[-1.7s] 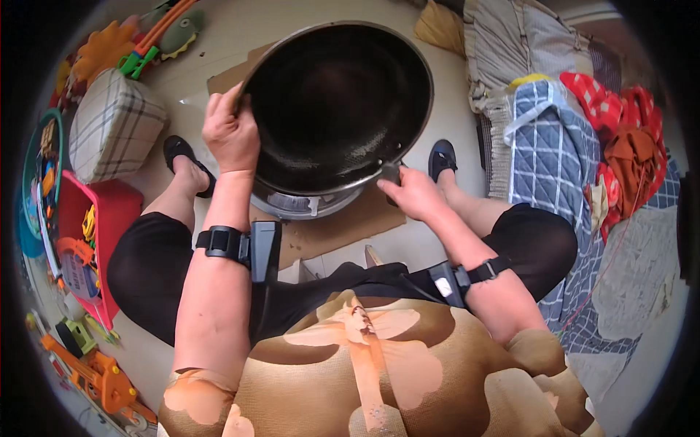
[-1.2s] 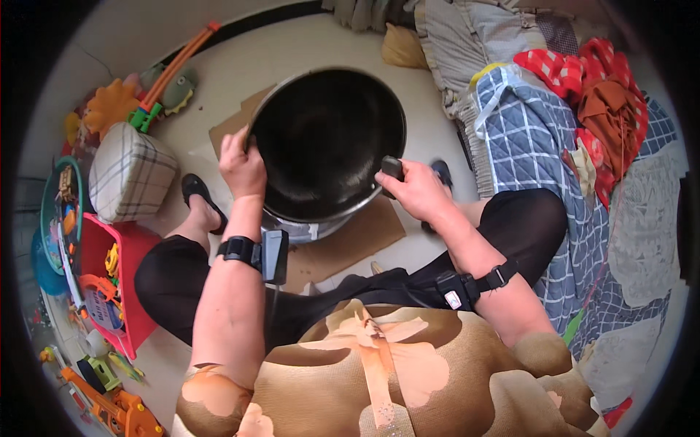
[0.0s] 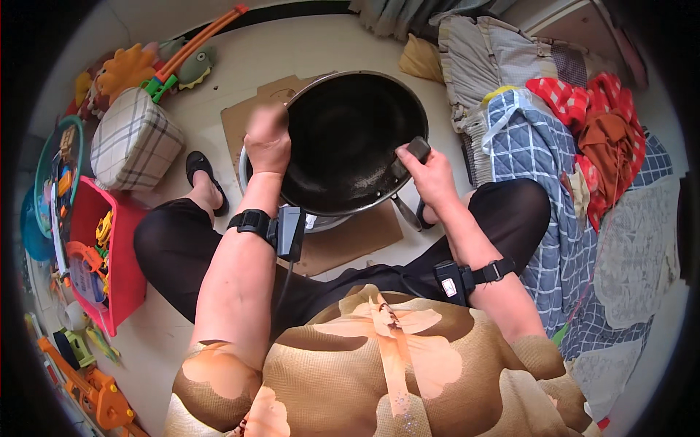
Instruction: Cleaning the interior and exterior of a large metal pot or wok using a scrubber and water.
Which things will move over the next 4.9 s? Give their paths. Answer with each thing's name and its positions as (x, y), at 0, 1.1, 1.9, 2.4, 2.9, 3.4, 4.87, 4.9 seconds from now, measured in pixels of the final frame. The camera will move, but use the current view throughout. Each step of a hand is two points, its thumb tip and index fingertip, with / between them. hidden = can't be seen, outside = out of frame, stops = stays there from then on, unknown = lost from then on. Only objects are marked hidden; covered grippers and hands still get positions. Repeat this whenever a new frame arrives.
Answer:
large black wok: (350, 142) (343, 136) (343, 135) (342, 137) (346, 133) (342, 139) (325, 130) (329, 127)
dark scrubbing sponge: (417, 151) (395, 132) (389, 138) (403, 139) (412, 136) (389, 131) (354, 208) (349, 219)
left hand: (282, 115)/(283, 105) (276, 115)/(276, 106) (276, 115)/(277, 104) (272, 118)/(273, 108) (272, 118)/(272, 107) (275, 125)/(277, 111) (264, 124)/(262, 115) (265, 122)/(262, 114)
right hand: (398, 152)/(400, 154) (377, 134)/(376, 137) (371, 141)/(372, 141) (385, 138)/(384, 137) (390, 136)/(389, 137) (371, 134)/(370, 135) (347, 218)/(342, 214) (345, 228)/(339, 223)

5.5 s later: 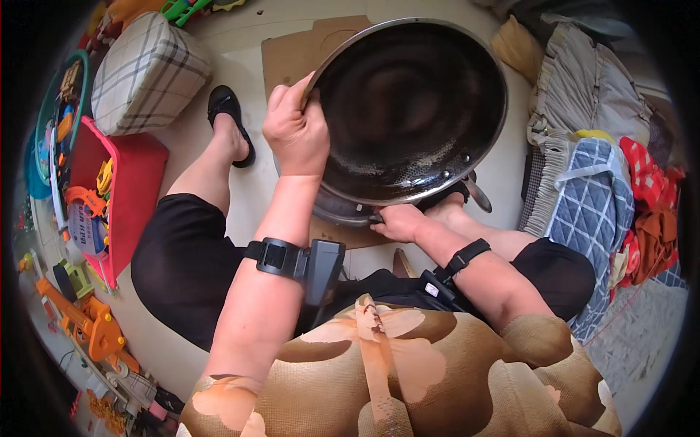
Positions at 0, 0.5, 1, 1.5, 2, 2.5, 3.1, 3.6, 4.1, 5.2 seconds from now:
large black wok: (408, 111) (412, 135) (415, 138) (417, 141) (417, 142) (421, 145) (422, 149) (421, 144) (429, 150) (422, 145)
dark scrubbing sponge: (376, 220) (381, 238) (448, 179) (417, 190) (381, 191) (428, 187) (437, 184) (389, 192) (427, 192) (405, 204)
round metal basin: (345, 202) (350, 224) (350, 179) stops
left hand: (315, 93)/(316, 74) (319, 114)/(317, 103) (324, 119)/(322, 107) (328, 118)/(324, 105) (325, 122)/(326, 107) (333, 125)/(334, 109) (334, 127)/(337, 110) (333, 123)/(336, 106) (345, 127)/(350, 108) (339, 122)/(342, 104)
right hand: (374, 229)/(381, 222) (378, 249)/(384, 241) (429, 183)/(437, 185) (414, 191)/(421, 190) (369, 199)/(371, 199) (420, 196)/(423, 190) (414, 191)/(420, 189) (379, 204)/(383, 203) (419, 200)/(427, 202) (399, 210)/(404, 210)

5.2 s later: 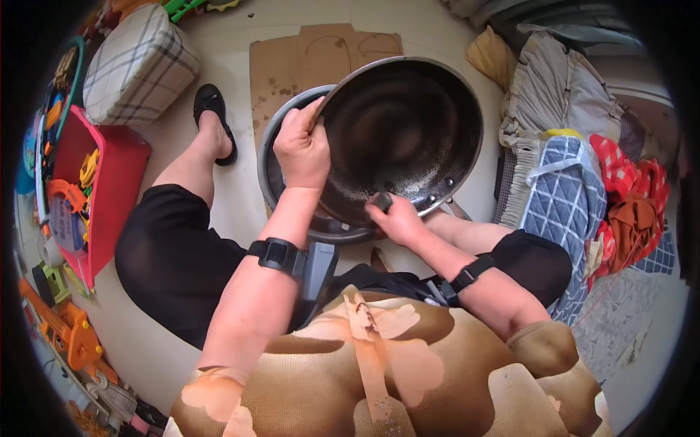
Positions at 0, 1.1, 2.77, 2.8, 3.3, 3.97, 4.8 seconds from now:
dark scrubbing sponge: (381, 201) (400, 199) (413, 184) (404, 188) (390, 192) (408, 180) (380, 206)
right hand: (375, 206)/(379, 207) (395, 203)/(402, 201) (387, 195)/(390, 188) (393, 190)/(397, 183) (387, 194)/(389, 186) (388, 187)/(394, 183) (374, 203)/(377, 194)

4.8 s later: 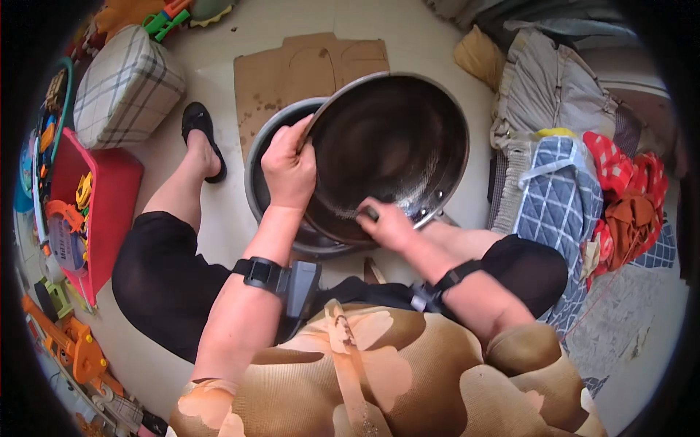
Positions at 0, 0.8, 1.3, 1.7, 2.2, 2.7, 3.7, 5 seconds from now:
dark scrubbing sponge: (370, 213) (369, 209) (373, 203) (392, 193) (392, 196) (382, 197) (375, 210) (406, 198)
right hand: (363, 211)/(367, 202) (370, 204)/(373, 196) (362, 210)/(362, 201) (380, 199)/(385, 191) (382, 203)/(388, 196) (370, 204)/(374, 201) (363, 215)/(362, 205) (395, 206)/(403, 205)

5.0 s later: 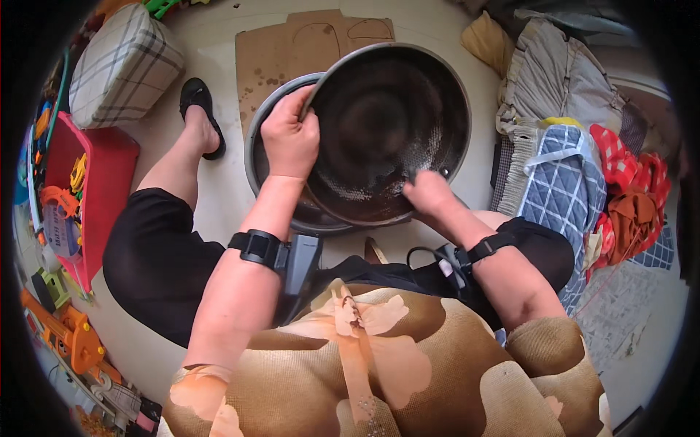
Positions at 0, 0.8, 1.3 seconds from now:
dark scrubbing sponge: (409, 181) (362, 180) (409, 177)
right hand: (398, 189)/(406, 189) (346, 195)/(352, 205) (397, 186)/(404, 184)

